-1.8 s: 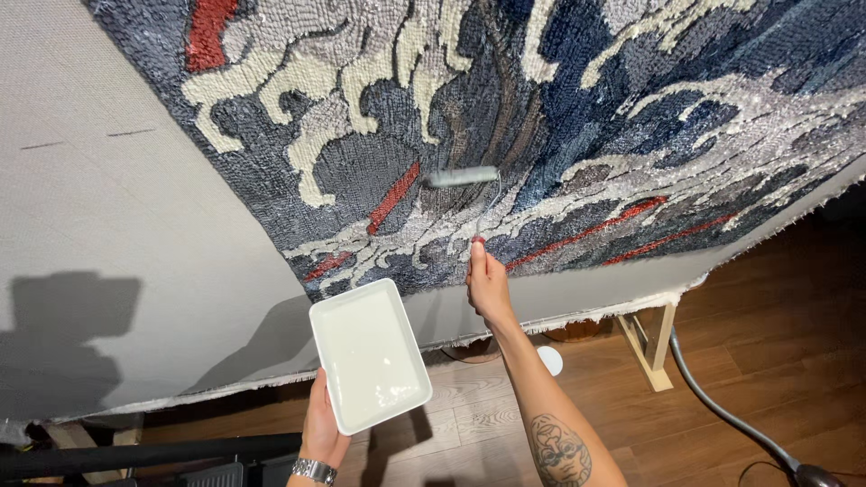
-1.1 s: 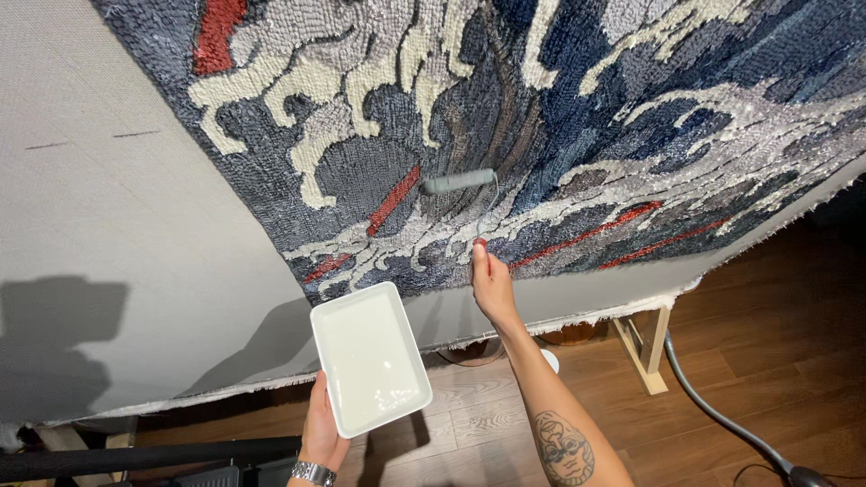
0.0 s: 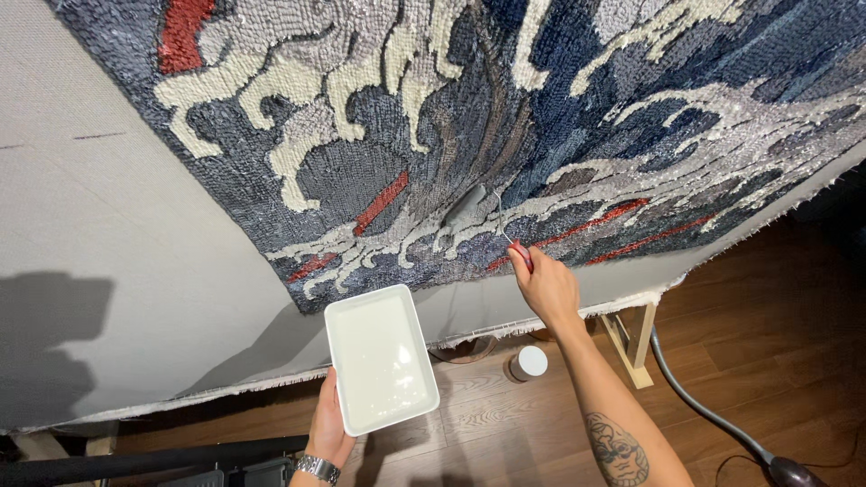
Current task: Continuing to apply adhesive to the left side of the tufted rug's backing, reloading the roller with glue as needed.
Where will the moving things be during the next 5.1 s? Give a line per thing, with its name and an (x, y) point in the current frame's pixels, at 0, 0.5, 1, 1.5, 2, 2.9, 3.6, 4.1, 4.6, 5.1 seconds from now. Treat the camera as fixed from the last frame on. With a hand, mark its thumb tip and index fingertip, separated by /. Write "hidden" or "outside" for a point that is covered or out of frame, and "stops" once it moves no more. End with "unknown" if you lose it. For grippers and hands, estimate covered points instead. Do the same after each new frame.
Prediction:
white rectangular glue tray: (382, 358) (388, 354) (386, 358) (382, 357) (387, 353) (360, 361) (368, 357) (367, 359) (378, 353) (390, 348)
small red-handled paint roller: (503, 234) (486, 232) (457, 229) (496, 238) (498, 244) (502, 247) (531, 257) (446, 271) (568, 253) (523, 253)
left hand: (331, 367)/(368, 357) (340, 362)/(374, 351) (336, 366)/(370, 355) (334, 364)/(368, 353) (340, 360)/(371, 351) (312, 369)/(346, 356) (322, 363)/(354, 352) (319, 366)/(353, 355) (332, 359)/(363, 349) (345, 356)/(375, 347)
right hand: (512, 253)/(530, 274) (500, 251)/(523, 265) (472, 246)/(494, 259) (508, 258)/(529, 277) (510, 259)/(527, 274) (514, 264)/(535, 271) (542, 274)/(561, 290) (457, 283)/(477, 288) (576, 266)/(592, 283) (531, 264)/(550, 279)

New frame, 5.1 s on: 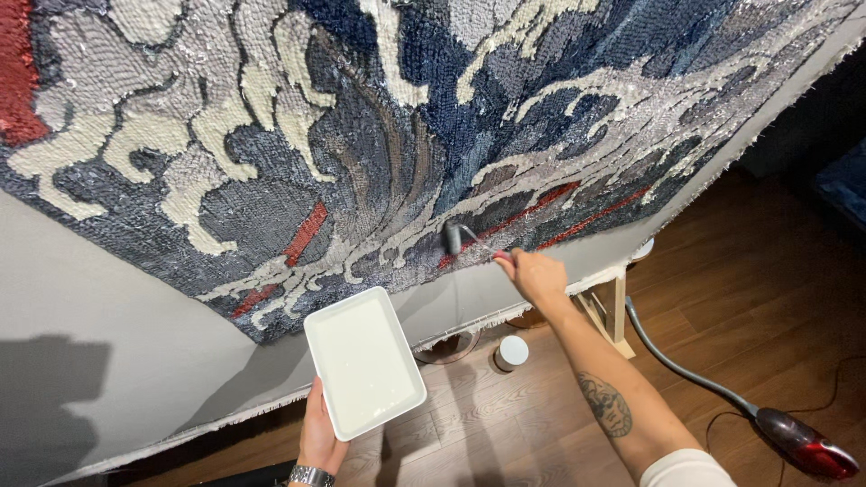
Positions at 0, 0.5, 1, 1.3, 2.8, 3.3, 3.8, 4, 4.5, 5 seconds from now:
white rectangular glue tray: (364, 363) (378, 354) (412, 352) (428, 352) (481, 310) (474, 302) (476, 297) (476, 297) (458, 310) (445, 320)
small red-handled paint roller: (486, 248) (512, 247) (504, 279) (467, 331) (545, 276) (536, 264) (531, 224) (533, 229) (530, 237) (530, 240)
left hand: (318, 378)/(349, 364) (332, 361)/(364, 352) (364, 351)/(398, 352) (377, 346)/(414, 347) (445, 304)/(461, 304) (437, 301)/(452, 300) (437, 297)/(456, 294) (438, 298)/(456, 296) (421, 312)/(438, 310) (406, 326)/(423, 321)
right hand: (494, 257)/(516, 269) (520, 257)/(544, 270) (521, 292)/(567, 310) (482, 331)/(526, 349) (582, 286)/(577, 268) (565, 275)/(565, 259) (552, 243)/(558, 238) (553, 247)/(558, 243) (550, 254)/(553, 251) (542, 259)/(548, 260)

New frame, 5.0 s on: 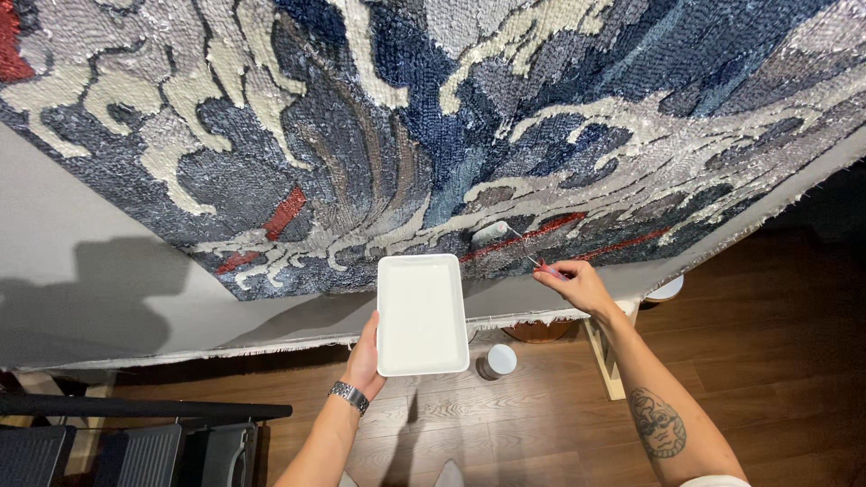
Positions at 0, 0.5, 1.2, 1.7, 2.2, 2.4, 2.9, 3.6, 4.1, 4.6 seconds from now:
white rectangular glue tray: (422, 315) (412, 318) (408, 320) (400, 326) (415, 323) (415, 323) (420, 322) stops
small red-handled paint roller: (526, 254) (532, 256) (549, 248) (518, 248) (549, 212) (558, 220) (573, 224) (563, 228) (559, 231) (556, 228)
left hand: (381, 312)/(402, 311) (368, 318)/(389, 316) (362, 320)/(392, 318) (354, 325)/(385, 323) (370, 319)/(402, 319) (369, 321)/(399, 321) (374, 319)/(404, 318) stops
right hand: (535, 276)/(540, 279) (545, 280)/(551, 287) (555, 270)/(572, 286) (530, 267)/(536, 277) (554, 236)/(587, 253) (563, 245)/(596, 261) (577, 248)/(611, 269) (563, 251)/(594, 274) (550, 253)/(562, 276) (542, 250)/(555, 273)

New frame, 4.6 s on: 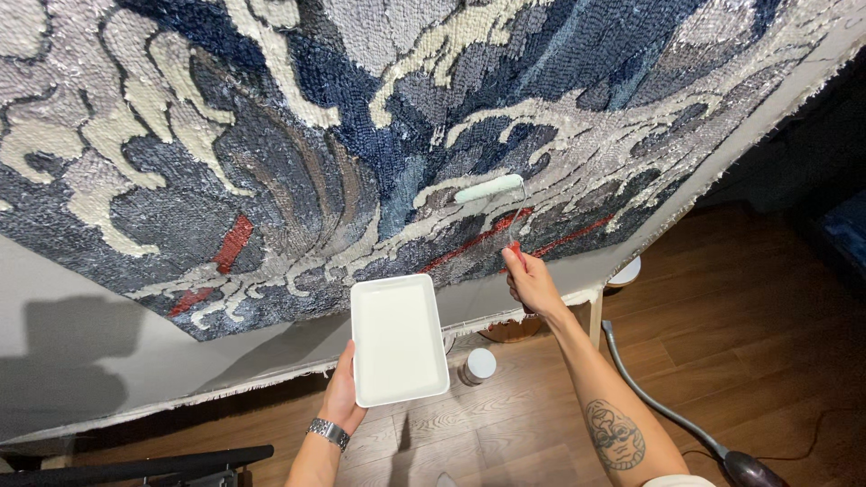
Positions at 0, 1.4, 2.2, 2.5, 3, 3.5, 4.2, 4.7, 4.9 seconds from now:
white rectangular glue tray: (399, 340) (401, 337) (403, 344) (402, 344) (401, 345) (405, 345) (417, 338) (415, 339) (407, 340)
small red-handled paint roller: (514, 229) (514, 209) (507, 242) (504, 219) (496, 228) (492, 219) (480, 210) (501, 213) (450, 219)
right hand: (505, 251)/(520, 271) (529, 230)/(544, 257) (510, 260)/(507, 287) (507, 239)/(501, 268) (500, 249)/(501, 278) (507, 240)/(525, 266) (499, 226)/(522, 240) (522, 230)/(546, 248) (468, 230)/(494, 243)

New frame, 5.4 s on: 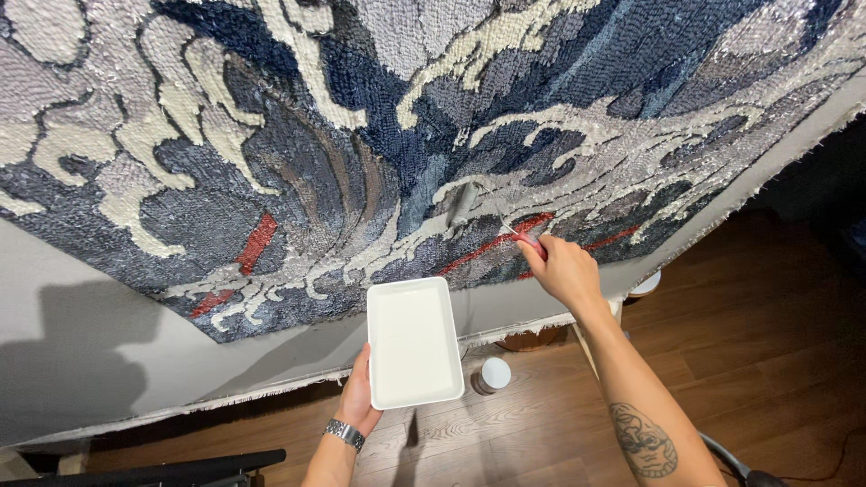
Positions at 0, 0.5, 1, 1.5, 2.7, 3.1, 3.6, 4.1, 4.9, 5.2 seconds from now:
white rectangular glue tray: (415, 342) (415, 341) (407, 341) (402, 340) (406, 348) (411, 347) (404, 350) (403, 352) (400, 353) (394, 349)
small red-handled paint roller: (502, 226) (462, 228) (450, 225) (445, 226) (512, 247) (481, 250) (473, 257) (482, 271) (472, 260) (473, 269)
left hand: (369, 345)/(399, 341) (368, 343)/(399, 339) (360, 344)/(389, 338) (355, 346)/(386, 338) (360, 351)/(389, 345) (365, 351)/(396, 347) (358, 354)/(389, 347) (359, 353)/(388, 348) (355, 355)/(385, 349) (349, 354)/(378, 348)
right hand: (522, 244)/(546, 265) (480, 245)/(508, 264) (468, 242)/(494, 260) (463, 246)/(492, 263) (528, 267)/(547, 284) (498, 266)/(517, 278) (485, 274)/(509, 295) (485, 289)/(496, 314) (474, 283)/(480, 311) (473, 289)/(481, 317)

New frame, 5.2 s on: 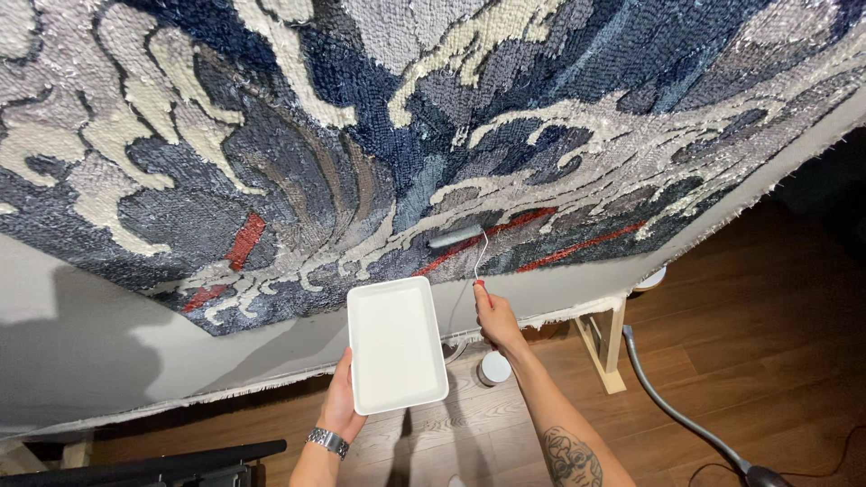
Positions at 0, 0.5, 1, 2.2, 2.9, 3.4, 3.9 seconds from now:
white rectangular glue tray: (396, 345) (397, 347) (397, 349) (395, 349) (379, 353) (366, 361) (370, 366)
small red-handled paint roller: (478, 264) (486, 258) (461, 251) (466, 270) (466, 277) (459, 268) (455, 263)
left hand: (351, 349)/(380, 343) (351, 351)/(382, 343) (350, 355)/(382, 348) (349, 353)/(379, 346) (335, 358)/(363, 353) (318, 370)/(350, 358) (321, 377)/(356, 365)
right hand: (477, 284)/(485, 313) (494, 280)/(502, 305) (472, 275)/(487, 289) (463, 286)/(470, 315) (463, 280)/(462, 302) (456, 267)/(454, 289) (455, 276)/(454, 292)

